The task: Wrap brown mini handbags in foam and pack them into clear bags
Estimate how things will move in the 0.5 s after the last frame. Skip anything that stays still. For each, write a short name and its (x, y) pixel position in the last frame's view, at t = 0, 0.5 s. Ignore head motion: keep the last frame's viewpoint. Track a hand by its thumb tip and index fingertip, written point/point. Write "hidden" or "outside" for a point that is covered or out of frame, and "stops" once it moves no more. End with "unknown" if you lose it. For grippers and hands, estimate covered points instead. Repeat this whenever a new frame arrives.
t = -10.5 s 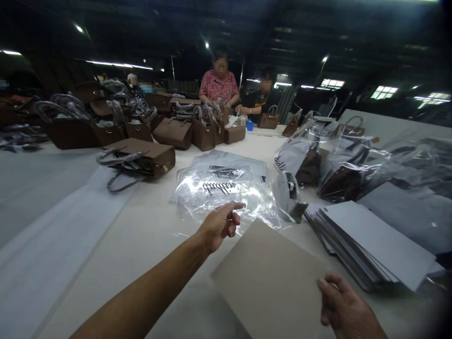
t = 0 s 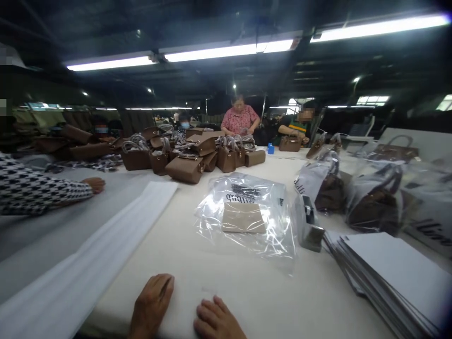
left hand: (174, 282)/(173, 281) (212, 227)/(212, 229)

